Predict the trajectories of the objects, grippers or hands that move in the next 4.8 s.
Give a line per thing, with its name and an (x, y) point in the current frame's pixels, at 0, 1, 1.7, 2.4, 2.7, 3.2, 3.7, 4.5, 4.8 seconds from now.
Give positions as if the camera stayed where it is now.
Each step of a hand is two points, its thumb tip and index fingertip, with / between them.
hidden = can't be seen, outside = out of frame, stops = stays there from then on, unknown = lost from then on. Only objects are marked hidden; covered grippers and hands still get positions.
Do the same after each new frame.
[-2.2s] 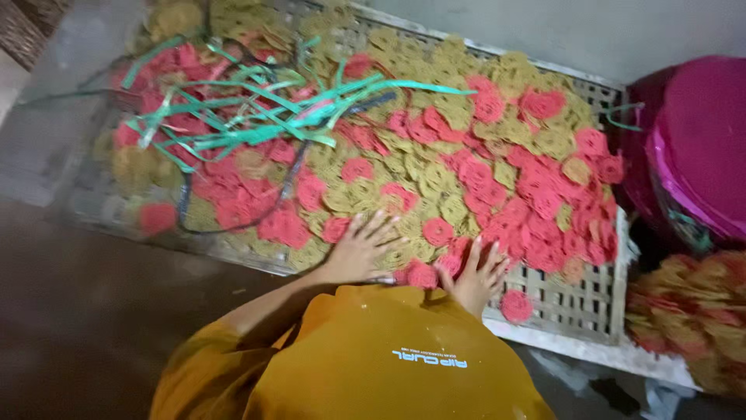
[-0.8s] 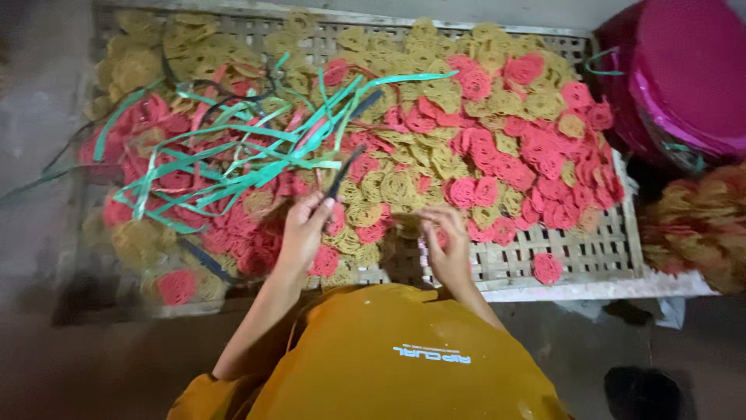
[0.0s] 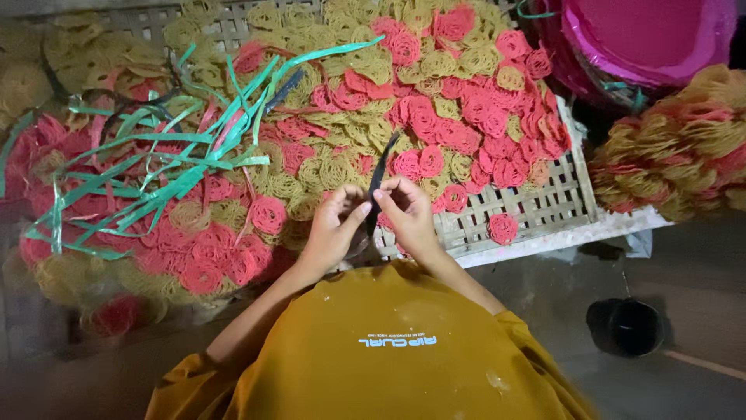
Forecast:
black plastic string: (375, 192) (376, 202) (391, 197) (450, 211) (474, 217) (481, 230) (467, 212) (460, 232) (476, 211)
long black plastic strip: hidden hidden hidden (144, 115) (182, 189) stops
bunch of yellow noodle crackers: hidden hidden hidden hidden hidden hidden (400, 203) (437, 229) (431, 225)
left hand: (370, 205)/(365, 202) (368, 199)/(363, 201) (352, 207)/(348, 196) (170, 118)/(135, 73) (395, 220)/(400, 206) (417, 198)/(433, 190) (389, 203)/(389, 194) (409, 240)/(425, 217) (419, 250)/(433, 223)
right hand: (377, 193)/(378, 195) (385, 196)/(385, 196) (424, 154)/(431, 156) (632, 124)/(638, 135) (417, 216)/(415, 214) (473, 230)/(472, 232) (430, 222)/(434, 224) (451, 236)/(462, 204) (428, 233)/(432, 211)

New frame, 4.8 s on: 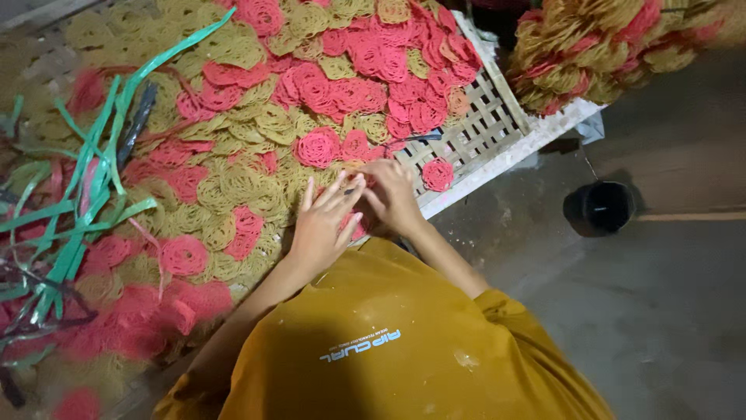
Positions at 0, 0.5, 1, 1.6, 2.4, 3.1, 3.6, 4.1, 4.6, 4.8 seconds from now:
black plastic string: (390, 157) (384, 149) (381, 150) (384, 161) (384, 148) (384, 153) (382, 154) (381, 151) (380, 147) (378, 143)
bunch of yellow noodle crackers: (361, 184) (354, 189) (346, 194) (340, 201) (355, 197) (350, 198) (345, 199) (352, 194) (352, 193) (348, 184)
left hand: (357, 215)/(360, 182) (320, 198)/(322, 160) (259, 193)/(257, 165) (283, 178)/(305, 153) (348, 173)/(353, 162) (306, 172)/(316, 166) (317, 178)/(324, 162) (339, 190)/(347, 176) (319, 176)/(316, 149) (253, 189)/(220, 155)
right hand: (365, 192)/(359, 170) (364, 169)/(359, 172) (344, 176)/(340, 170) (325, 187)/(329, 184) (374, 185)/(365, 172) (351, 181)/(352, 176) (341, 186)/(347, 182) (365, 178)/(363, 171) (361, 173)/(356, 175) (356, 168)/(353, 169)

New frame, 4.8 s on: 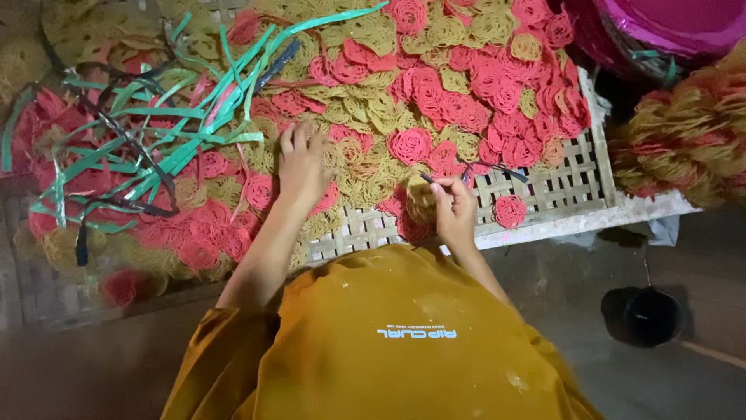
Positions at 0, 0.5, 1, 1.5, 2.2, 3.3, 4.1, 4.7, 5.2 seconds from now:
bunch of yellow noodle crackers: (421, 198) (416, 207) (406, 206) (403, 201) (423, 210) (422, 211) (405, 204) (420, 208) (423, 207)
left hand: (336, 170)/(323, 131) (370, 165)/(381, 154) (386, 171)/(396, 157) (391, 178)/(401, 165) (412, 189)/(420, 185) (426, 185)/(428, 172) (370, 173)/(375, 164) (406, 187)/(412, 182) (420, 178)/(422, 164)
right hand: (435, 187)/(432, 187) (411, 190)/(413, 187) (403, 192)/(406, 187) (404, 190)/(408, 186) (442, 208)/(438, 197) (426, 197)/(432, 181) (403, 186)/(409, 184) (429, 196)/(432, 185) (431, 185)/(430, 182)

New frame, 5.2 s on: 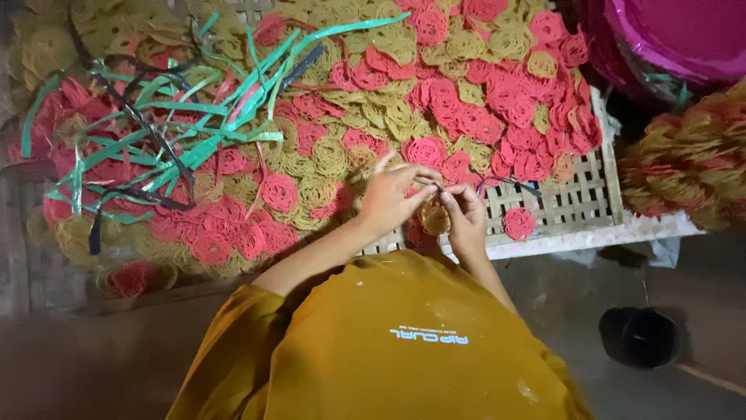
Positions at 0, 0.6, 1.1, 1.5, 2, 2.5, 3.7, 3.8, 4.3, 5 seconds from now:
left hand: (434, 188)/(436, 173) (346, 159)/(350, 142) (402, 182)/(412, 166) (417, 191)/(431, 180) (437, 202)/(446, 195) (357, 172)/(354, 157) (414, 193)/(427, 180) (417, 194)/(430, 183) (434, 189)/(446, 178) (395, 152)/(396, 150)
right hand: (443, 195)/(442, 192) (428, 192)/(430, 188) (421, 200)/(424, 193) (431, 197)/(441, 182) (464, 222)/(460, 206) (438, 195)/(438, 191) (426, 197)/(434, 183) (435, 200)/(439, 189) (449, 198)/(448, 196) (429, 181)/(430, 182)

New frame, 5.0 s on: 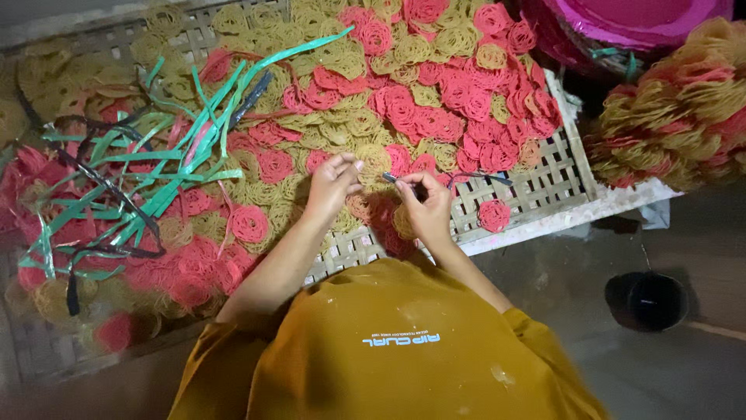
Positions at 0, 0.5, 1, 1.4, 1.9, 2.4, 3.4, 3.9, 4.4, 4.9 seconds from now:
black plastic string: (451, 181) (450, 188) (450, 184) (446, 194) (455, 179) (452, 186) (447, 197) (449, 181) (454, 188) (454, 191)
left hand: (362, 160)/(362, 158) (374, 183)/(374, 176) (385, 190)/(393, 184) (407, 181)/(409, 173) (366, 127)/(376, 112) (365, 161)/(375, 154) (421, 206)/(436, 193) (333, 128)/(345, 114) (368, 177)/(368, 167) (387, 190)/(391, 177)
right hand: (399, 183)/(400, 184) (393, 189)/(396, 189) (401, 192)/(408, 181) (438, 211)/(429, 198) (416, 179)/(415, 177) (399, 182)/(401, 182) (442, 201)/(441, 184) (413, 188)/(410, 187) (400, 186)/(404, 186) (397, 193)/(401, 192)

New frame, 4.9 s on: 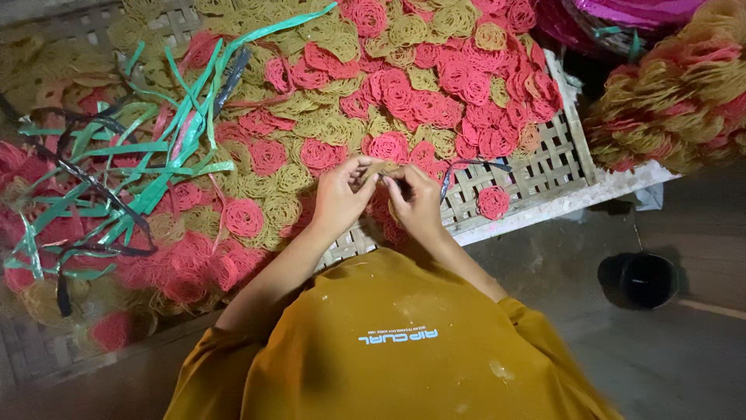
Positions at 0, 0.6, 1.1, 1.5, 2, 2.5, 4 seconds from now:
black plastic string: (446, 176) (450, 172) (452, 170) (431, 200) (414, 207) (404, 198) (411, 201)
bunch of yellow noodle crackers: (394, 204) (404, 210) (406, 212) (390, 205) (379, 209) (382, 202) (388, 201)
left hand: (378, 177)/(382, 163) (393, 180)/(398, 159) (400, 202)/(403, 189) (350, 189)/(364, 189) (340, 192)/(351, 188) stops
right hand: (388, 179)/(392, 178) (403, 180)/(407, 180) (390, 185)/(395, 180) (430, 206)/(429, 194) (406, 223)/(417, 206) (407, 219)/(414, 182) (387, 216)/(424, 164)

